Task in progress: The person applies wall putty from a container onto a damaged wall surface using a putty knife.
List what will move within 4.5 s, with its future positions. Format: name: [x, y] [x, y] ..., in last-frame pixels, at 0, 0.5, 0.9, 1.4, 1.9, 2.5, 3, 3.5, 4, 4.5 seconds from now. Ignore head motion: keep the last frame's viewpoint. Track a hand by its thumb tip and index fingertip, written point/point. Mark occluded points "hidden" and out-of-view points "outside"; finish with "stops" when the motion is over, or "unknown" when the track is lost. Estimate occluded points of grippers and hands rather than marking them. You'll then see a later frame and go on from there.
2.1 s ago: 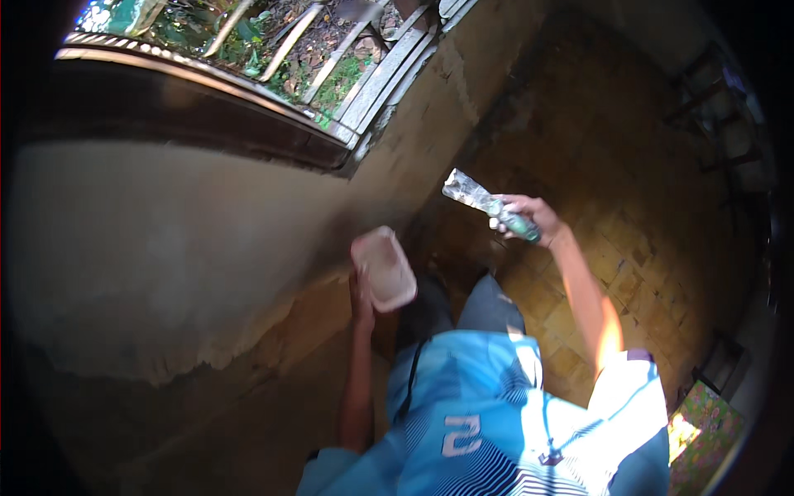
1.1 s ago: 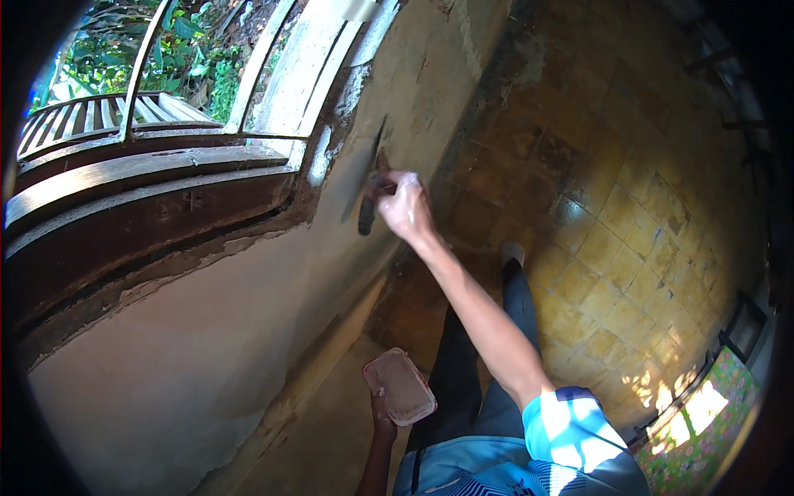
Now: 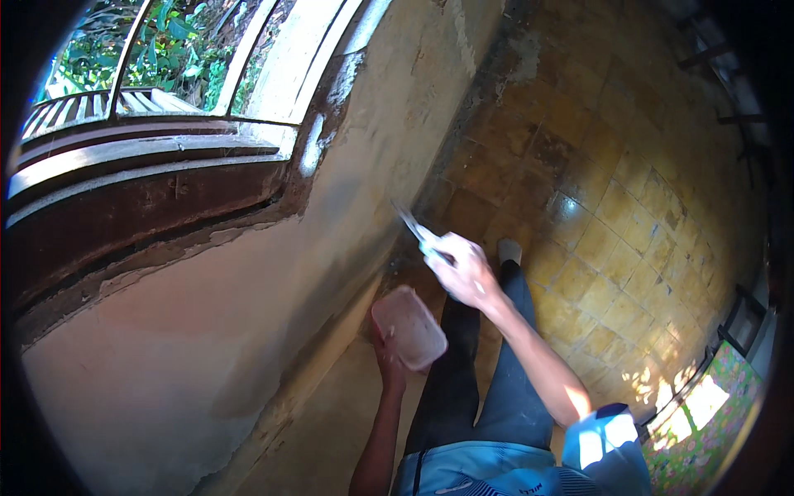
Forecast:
red plastic putty container: [408, 327] [407, 243] [406, 228] [415, 217] [418, 302] [438, 312] [431, 317] [437, 309] [436, 332] [440, 313]
putty knife with green handle: [422, 236] [472, 299] [500, 292] [490, 295] [429, 178] [393, 146] [370, 185] [355, 232] [371, 225] [400, 163]
left hand: [388, 331]/[383, 323] [397, 242]/[387, 245] [387, 228]/[381, 232] [388, 220]/[388, 227] [405, 303]/[399, 305] [422, 313]/[412, 313] [420, 313]/[411, 314] [418, 316]/[407, 316] [423, 313]/[414, 314] [425, 314]/[416, 312]
right hand: [429, 260]/[427, 252] [506, 311]/[496, 299] [518, 300]/[504, 288] [499, 315]/[496, 309] [423, 178]/[437, 147] [380, 164]/[394, 147] [370, 203]/[377, 172] [357, 243]/[357, 204] [373, 233]/[370, 213] [400, 174]/[405, 154]

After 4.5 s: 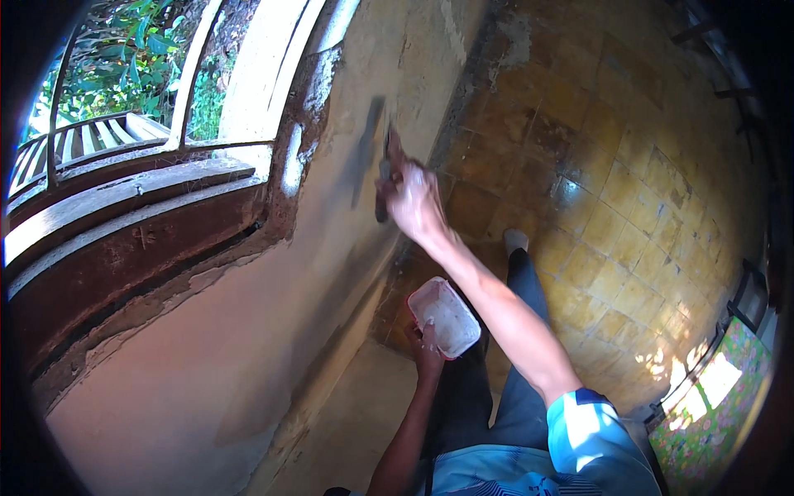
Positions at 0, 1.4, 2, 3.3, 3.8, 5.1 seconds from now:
red plastic putty container: [444, 317] [415, 359] [350, 454] outside [394, 379] [430, 394]
putty knife with green handle: [387, 167] [470, 284] outside outside [606, 200] [340, 231]
left hand: [429, 321]/[420, 319] [403, 372]/[395, 367] [325, 478]/[286, 437] outside/[220, 467] [371, 404]/[348, 377] [417, 403]/[403, 389]
right hand: [388, 180]/[391, 157] [471, 295]/[459, 266] outside unknown

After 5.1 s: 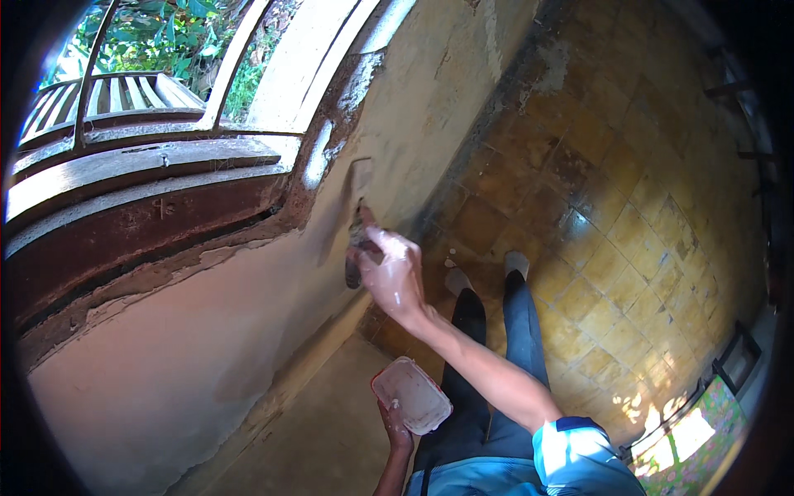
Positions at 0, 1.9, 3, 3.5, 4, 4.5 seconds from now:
red plastic putty container: [411, 396] [417, 397] [339, 424] outside outside outside
putty knife with green handle: [359, 224] [365, 248] outside outside outside outside
left hand: [396, 402]/[385, 386] [401, 404]/[391, 387] [334, 459]/[280, 403] outside outside/[224, 485] outside/[251, 464]
right hand: [362, 240]/[365, 199] [371, 266]/[367, 235] outside outside outside outside

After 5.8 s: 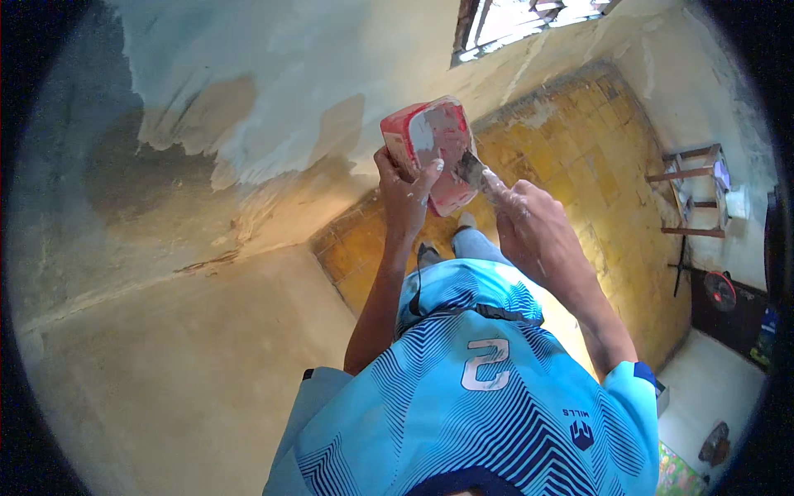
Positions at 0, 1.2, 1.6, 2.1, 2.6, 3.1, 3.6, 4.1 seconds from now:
red plastic putty container: [429, 153] [575, 188] [568, 190] [561, 173] [575, 192] [594, 187] [594, 194] [579, 169]
putty knife with green handle: [488, 184] [602, 233] [618, 238] [614, 238] [630, 236] [617, 230] [623, 224] [642, 255]
left hand: [431, 162]/[401, 145] [574, 194]/[556, 163] [543, 160]/[552, 145] [537, 147]/[565, 148] [542, 151]/[565, 146] [534, 194]/[559, 176] [538, 207]/[559, 181] [544, 136]/[557, 120]
right hand: [506, 228]/[492, 179] [606, 271]/[606, 243] [614, 271]/[615, 264] [618, 266]/[619, 247] [632, 262]/[639, 228] [623, 247]/[620, 225] [638, 251]/[632, 234] [655, 291]/[655, 270]

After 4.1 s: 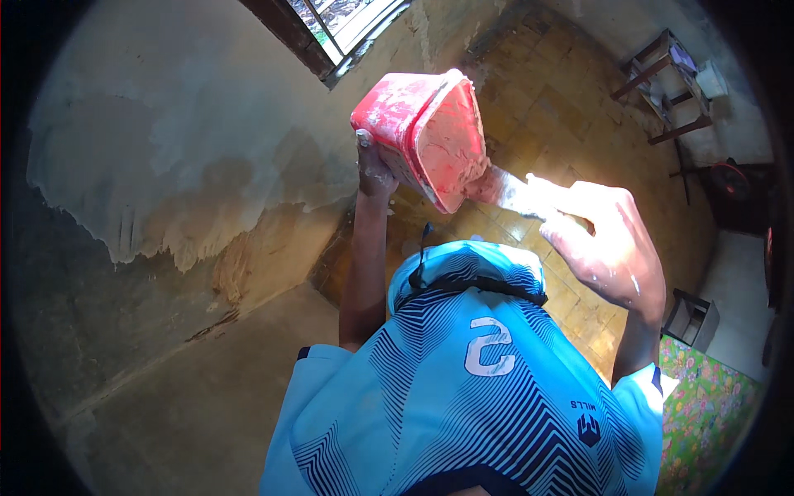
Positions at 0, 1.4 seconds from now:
red plastic putty container: [421, 136] [445, 150]
left hand: [344, 135]/[383, 101] [377, 135]/[417, 106]
right hand: [558, 237]/[555, 208] [539, 217]/[536, 213]

